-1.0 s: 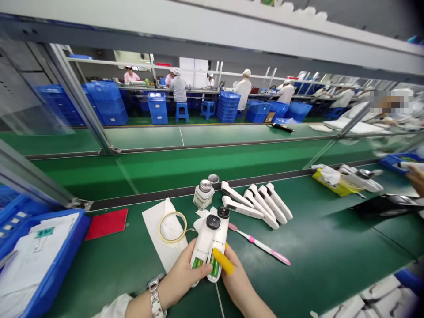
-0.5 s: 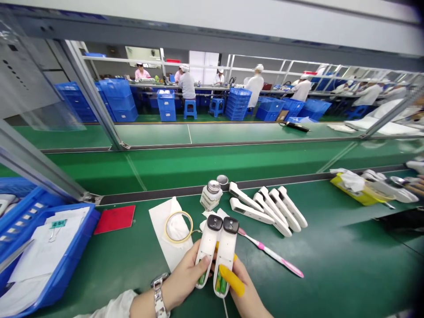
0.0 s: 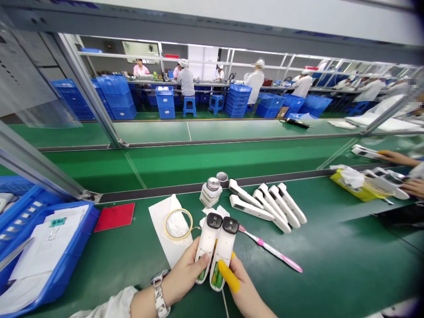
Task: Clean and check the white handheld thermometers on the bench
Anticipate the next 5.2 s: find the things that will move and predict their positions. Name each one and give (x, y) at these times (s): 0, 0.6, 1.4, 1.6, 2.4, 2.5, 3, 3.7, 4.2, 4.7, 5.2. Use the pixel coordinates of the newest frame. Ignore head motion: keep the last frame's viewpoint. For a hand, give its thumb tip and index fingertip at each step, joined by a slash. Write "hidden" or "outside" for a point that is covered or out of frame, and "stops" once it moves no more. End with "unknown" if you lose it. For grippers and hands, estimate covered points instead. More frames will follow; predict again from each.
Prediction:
white handheld thermometer: (207, 246) (207, 244) (207, 250) (208, 252) (206, 251) (205, 251) (206, 251) (207, 250) (205, 251) (198, 257) (197, 257)
white handheld thermometer: (224, 253) (223, 251) (224, 252) (226, 253) (227, 260) (227, 261) (227, 260) (227, 260) (227, 260) (229, 257) (231, 262)
left hand: (210, 252)/(214, 237) (218, 269)/(215, 241) (205, 242)/(212, 231) (210, 253)/(215, 237) (204, 240)/(212, 229) (203, 239)/(213, 230) (200, 235)/(214, 233) (199, 233)/(214, 233) (200, 233)/(215, 235) (205, 242)/(208, 242) (204, 250)/(208, 236)
right hand: (218, 262)/(213, 246) (217, 262)/(212, 245) (237, 246)/(227, 236) (236, 245)/(228, 237) (233, 241)/(221, 244) (234, 242)/(220, 244) (235, 241)/(221, 247) (234, 239)/(221, 242) (229, 243)/(221, 236) (235, 239)/(223, 251) (231, 247)/(222, 248)

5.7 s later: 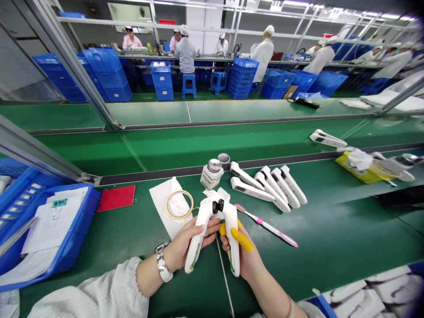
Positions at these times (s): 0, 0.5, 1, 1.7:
white handheld thermometer: (198, 235) (213, 242) (208, 238) (206, 241)
white handheld thermometer: (233, 238) (227, 234) (221, 223) (218, 226)
left hand: (206, 226)/(211, 214) (233, 244)/(231, 223) (228, 240)/(224, 224) (222, 235)/(218, 219)
right hand: (232, 226)/(225, 222) (219, 229)/(218, 219) (223, 234)/(224, 212) (234, 215)/(233, 213)

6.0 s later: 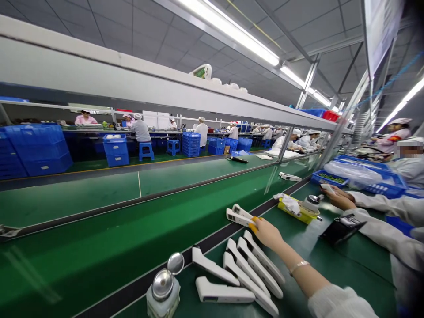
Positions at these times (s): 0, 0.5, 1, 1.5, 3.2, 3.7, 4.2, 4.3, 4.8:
pair of white handheld thermometers: (242, 217) (246, 263) (251, 274) stops
right hand: (249, 226)/(251, 224) (245, 289)/(234, 262) unknown

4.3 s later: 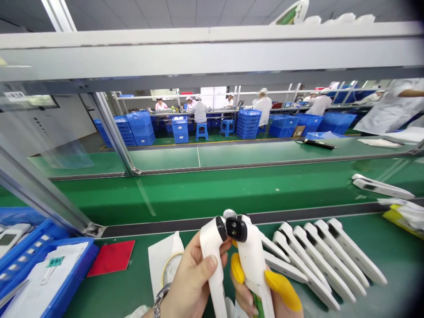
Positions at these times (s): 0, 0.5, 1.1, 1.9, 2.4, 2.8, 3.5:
white handheld thermometer: (214, 267) (208, 273) (201, 278) (206, 279) (217, 279) (211, 286) (218, 279)
white handheld thermometer: (254, 267) (248, 269) (246, 276) (246, 274) (239, 270) (239, 273) (247, 269)
left hand: (217, 257)/(221, 230) (206, 236)/(214, 238) (196, 224)/(218, 225) (204, 224)/(222, 224) (205, 229)/(210, 219) (210, 238)/(214, 220) (201, 226)/(206, 216)
right hand: (265, 267)/(243, 280) (251, 252)/(235, 258) (252, 250)/(231, 253) (251, 250)/(228, 248) (240, 257)/(232, 239) (232, 268)/(229, 244) (234, 262)/(232, 254)

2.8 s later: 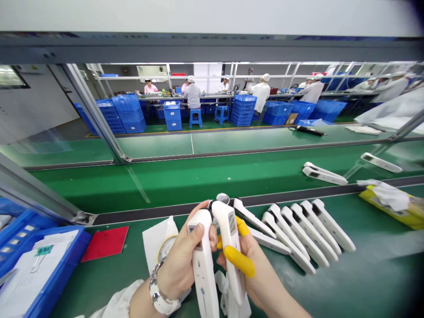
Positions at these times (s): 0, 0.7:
white handheld thermometer: (203, 263) (211, 256)
white handheld thermometer: (231, 251) (239, 246)
left hand: (203, 220)/(207, 203) (194, 210)/(199, 200)
right hand: (224, 247)/(221, 225) (226, 241)/(224, 234)

